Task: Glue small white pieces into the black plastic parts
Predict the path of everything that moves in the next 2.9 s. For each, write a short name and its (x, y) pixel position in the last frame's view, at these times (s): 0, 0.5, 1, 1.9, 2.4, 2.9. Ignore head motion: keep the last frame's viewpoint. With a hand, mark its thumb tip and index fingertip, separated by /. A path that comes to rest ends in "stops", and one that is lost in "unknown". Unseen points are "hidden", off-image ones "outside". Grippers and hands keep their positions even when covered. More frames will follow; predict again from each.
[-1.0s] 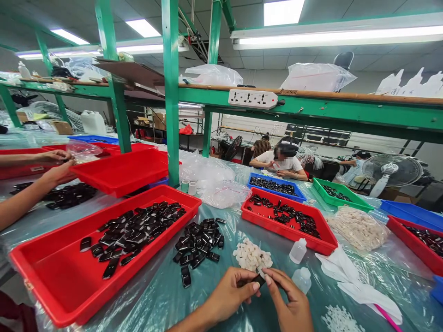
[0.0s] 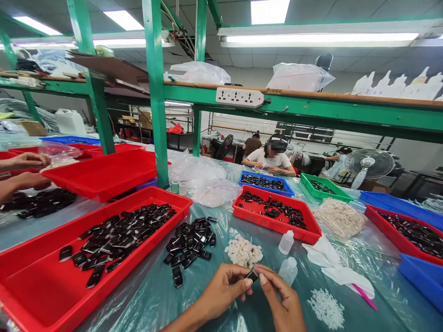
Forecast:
black plastic part: (251, 276) (252, 279) (256, 292) (256, 299) (255, 294) (255, 293)
small white plastic insert: (255, 271) (256, 275) (263, 291) hidden hidden hidden
left hand: (255, 281)/(263, 282) (258, 284)/(262, 289) (261, 297)/(268, 301) (264, 305)/(268, 311) (263, 297)/(270, 305) (258, 284)/(264, 301)
right hand: (262, 277)/(255, 271) (310, 300)/(305, 298) (286, 292)/(282, 297) unknown

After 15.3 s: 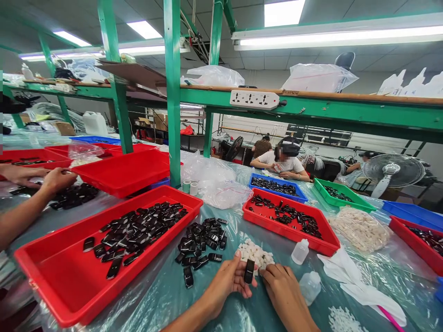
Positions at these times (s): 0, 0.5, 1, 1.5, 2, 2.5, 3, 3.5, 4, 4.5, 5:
black plastic part: (249, 270) (255, 277) (261, 286) (262, 285) (264, 285) (264, 286) (264, 289) (267, 293) (269, 295) (265, 294) (266, 298)
small white plastic insert: hidden (271, 272) (265, 281) (264, 280) (269, 281) (269, 283) (270, 286) (272, 290) (275, 292) hidden hidden
left hand: (243, 248)/(259, 272) (260, 274)/(265, 287) (268, 290)/(269, 307) (265, 285)/(267, 308) (270, 288)/(272, 304) (269, 290)/(272, 302) (271, 293)/(278, 301) (271, 298)/(278, 311) (273, 300)/(280, 303) (270, 298)/(272, 296) (272, 302)/(274, 300)
right hand: (270, 276)/(257, 275) (270, 273)/(268, 273) (268, 287)/(263, 279) (269, 291)/(263, 281) (309, 297)/(304, 297) (338, 305)/(329, 308) (332, 303)/(329, 310) (303, 284)/(298, 279) (286, 292)/(281, 284) (282, 296)/(275, 294) (281, 298)/(276, 293)

